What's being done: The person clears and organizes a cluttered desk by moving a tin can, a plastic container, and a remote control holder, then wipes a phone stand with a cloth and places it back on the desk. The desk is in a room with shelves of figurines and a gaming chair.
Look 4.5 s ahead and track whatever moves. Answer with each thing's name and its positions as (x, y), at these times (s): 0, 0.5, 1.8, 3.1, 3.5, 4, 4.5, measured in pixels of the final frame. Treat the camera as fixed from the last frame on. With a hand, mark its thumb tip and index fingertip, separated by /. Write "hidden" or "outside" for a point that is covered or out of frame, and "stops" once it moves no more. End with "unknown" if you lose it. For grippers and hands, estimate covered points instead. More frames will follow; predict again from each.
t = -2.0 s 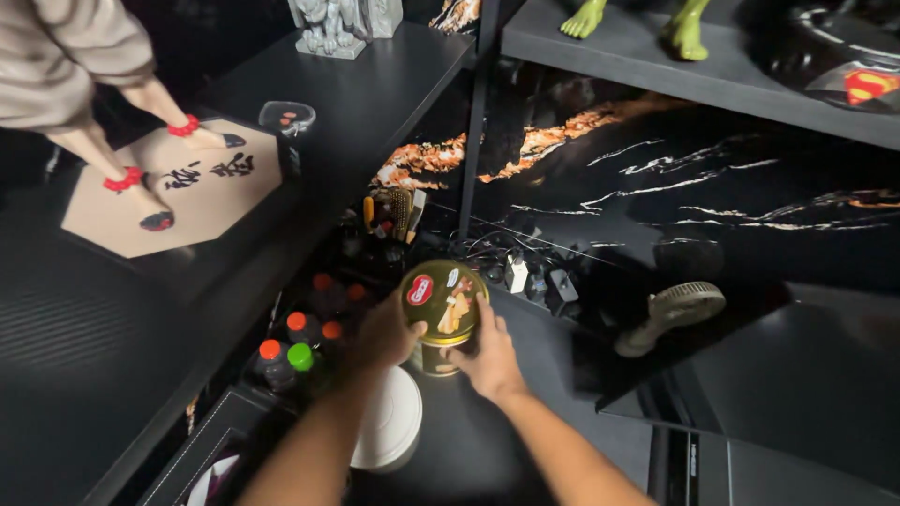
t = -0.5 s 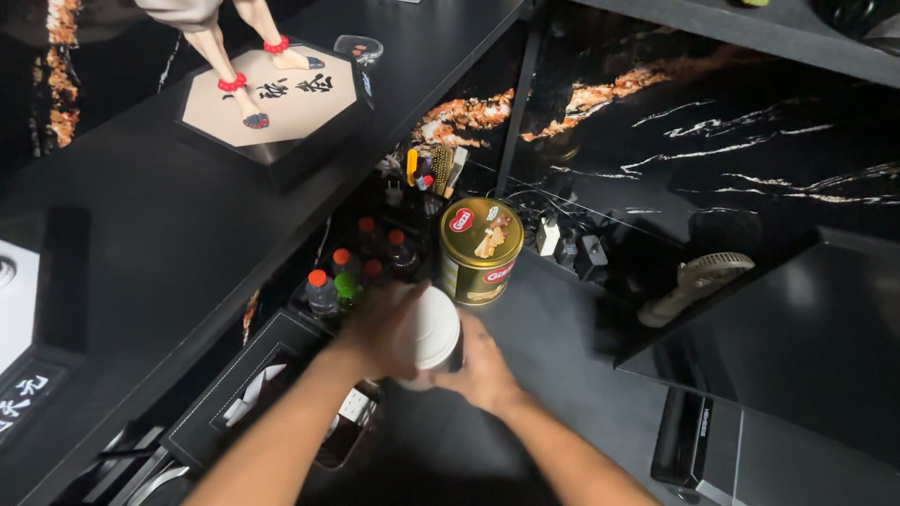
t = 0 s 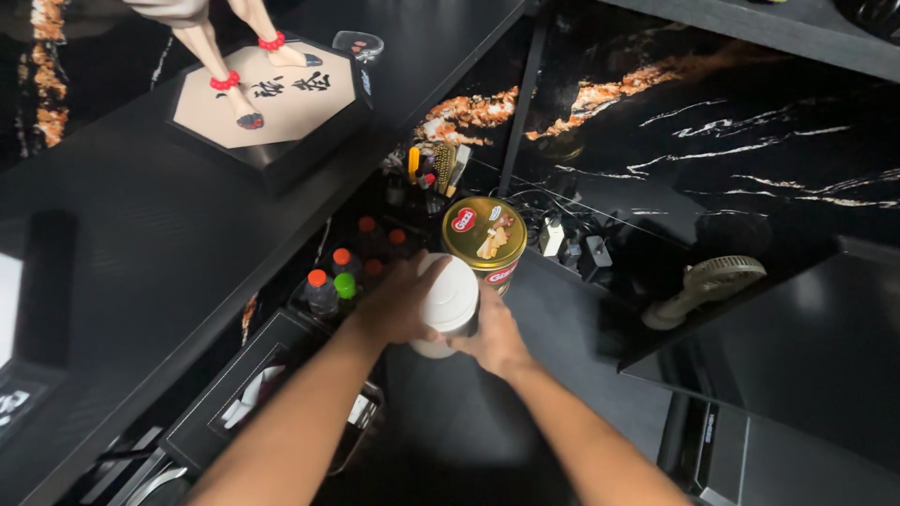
brown perforated remote control holder: (360, 424) (336, 423) (404, 392) (389, 402) (390, 397) (392, 396) (403, 439)
left hand: (435, 345)/(447, 259) (375, 440)/(316, 347) (422, 424)/(379, 334) (415, 448)/(361, 349) (420, 439)/(363, 349) (419, 434)/(362, 350) (542, 465)/(529, 426)
right hand: (445, 343)/(471, 279) (424, 421)/(438, 380) (453, 418)/(468, 385) (466, 456)/(484, 423) (488, 481)/(507, 446) (518, 502)/(536, 466) outside

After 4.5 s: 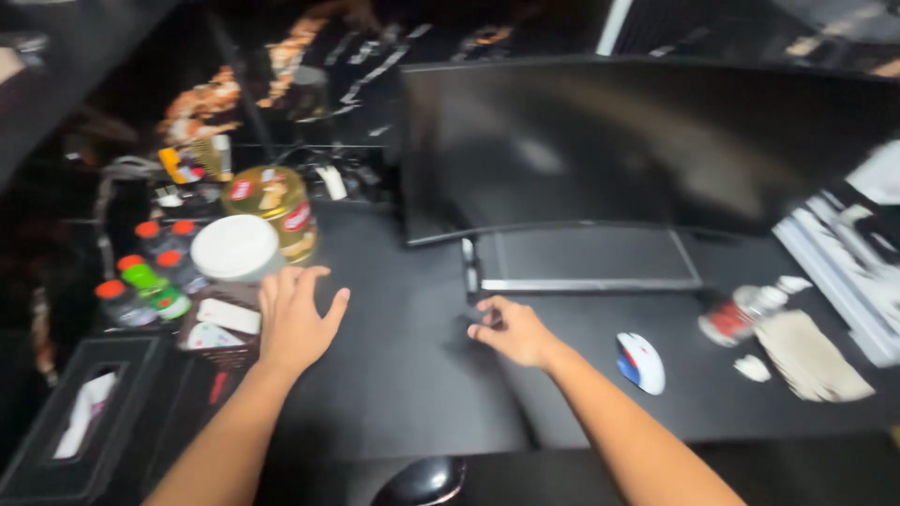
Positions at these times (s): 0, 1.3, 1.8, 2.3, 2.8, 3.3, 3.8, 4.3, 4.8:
left hand: (346, 296)/(324, 276) outside outside outside outside outside outside outside outside
right hand: (472, 332)/(481, 312) outside outside outside outside outside outside outside outside

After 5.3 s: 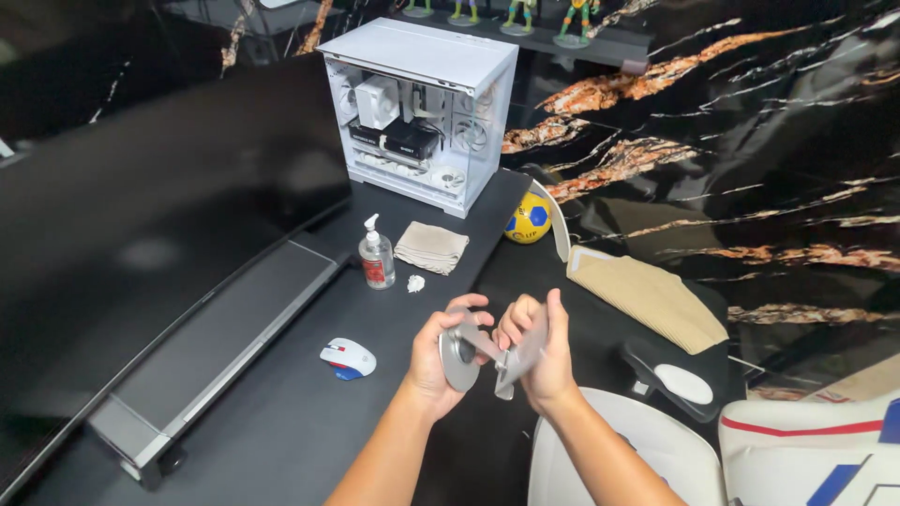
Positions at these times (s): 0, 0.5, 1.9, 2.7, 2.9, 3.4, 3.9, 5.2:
silver phone stand: (487, 351) (412, 359) (304, 339) (283, 389) (283, 399) stops
beige cleaning cloth: (432, 247) (432, 247) (432, 247) (428, 239) (430, 241) (419, 229) (440, 229) (380, 335)
clear pump bottle: (375, 259) (375, 259) (375, 259) (375, 259) (375, 259) (375, 259) (380, 255) (311, 476)
left hand: (459, 315)/(484, 303) (373, 320)/(399, 310) (297, 327)/(306, 324) (290, 383)/(288, 385) (282, 415)/(278, 403) (262, 358)/(255, 346) (395, 249)/(367, 236) (324, 424)/(306, 370)
right hand: (554, 290)/(530, 335) (447, 276)/(440, 326) (335, 264)/(351, 289) (428, 269)/(425, 247) (435, 264)/(428, 251) (436, 235)/(435, 233) (450, 225)/(450, 233) (395, 319)/(391, 334)

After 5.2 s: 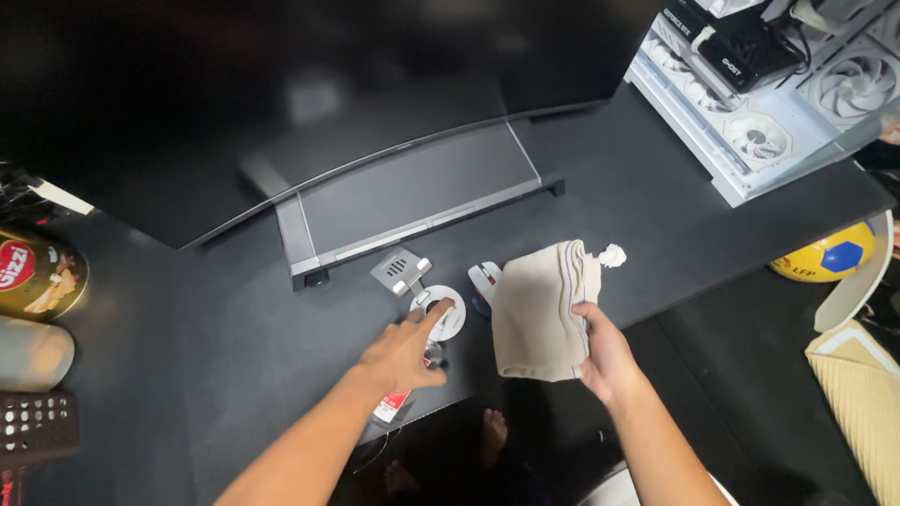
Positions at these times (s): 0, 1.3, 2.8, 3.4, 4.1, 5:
beige cleaning cloth: (543, 311) (500, 246) (480, 283) (461, 306) (460, 291) (460, 314)
clear pump bottle: (404, 389) (321, 317) stops
left hand: (438, 377)/(451, 303) (390, 359)/(343, 369) (446, 335)/(415, 300) (427, 333)/(414, 293) (427, 339)/(411, 303) (410, 341)/(410, 301)
right hand: (572, 307)/(555, 314) (506, 278)/(519, 267) (472, 319)/(464, 301) (456, 339)/(445, 318) (457, 327)/(444, 299) (452, 345)/(447, 328)

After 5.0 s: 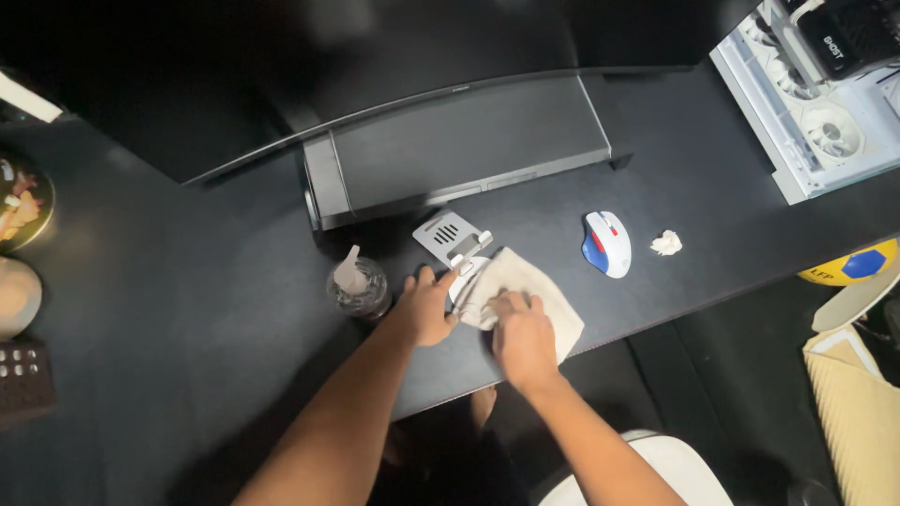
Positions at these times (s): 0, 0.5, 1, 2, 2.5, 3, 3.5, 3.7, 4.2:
silver phone stand: (457, 256) (461, 255) (455, 246) (466, 264) (496, 281) (499, 283) (486, 323) (502, 325) (472, 339)
beige cleaning cloth: (522, 298) (530, 278) (507, 282) (511, 273) (535, 299) (535, 301) (499, 259) (504, 230) (520, 281)
left hand: (454, 319)/(454, 274) (462, 311)/(452, 275) (458, 307)/(452, 276) (463, 249)/(453, 260) (496, 273)/(480, 260) (494, 288)/(471, 262) (479, 263)/(485, 263) (490, 273)/(486, 271) (494, 263)/(495, 250)
right hand: (501, 329)/(495, 309) (518, 320)/(503, 300) (494, 328)/(477, 293) (508, 254)/(502, 253) (514, 280)/(523, 279) (518, 301)/(534, 288) (503, 315)/(486, 283) (523, 281)/(508, 248) (506, 323)/(495, 305)

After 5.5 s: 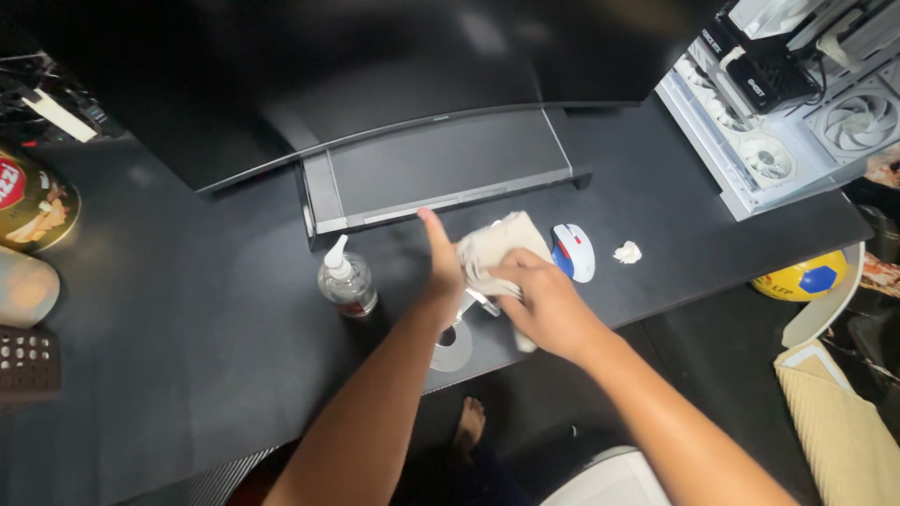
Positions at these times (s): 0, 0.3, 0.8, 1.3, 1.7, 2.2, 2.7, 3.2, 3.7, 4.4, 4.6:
silver phone stand: (461, 320) (452, 323) (462, 288) (449, 301) (475, 273) (525, 221) (505, 282) (475, 288) (479, 274) (470, 250) (481, 243)
beige cleaning cloth: (503, 256) (499, 260) (497, 205) (493, 235) (519, 268) (558, 197) (528, 225) (486, 184) (498, 160) (512, 241) (516, 214)
left hand: (426, 212)/(516, 234) (414, 209)/(475, 241) (413, 192)/(480, 249) (414, 189)/(467, 227) (471, 219)/(466, 249) (545, 241)/(503, 193) (498, 188)/(515, 201) (458, 176)/(511, 198) (450, 180)/(509, 210) (437, 184)/(469, 214) (437, 197)/(479, 217)
right hand: (499, 292)/(484, 285) (510, 307)/(490, 299) (509, 253)/(491, 229) (493, 285)/(473, 258) (517, 246)/(515, 230) (527, 204)/(540, 212) (533, 218)/(534, 205) (501, 233)/(478, 218) (523, 198)/(509, 182) (527, 269)/(516, 234) (523, 250)/(525, 212)

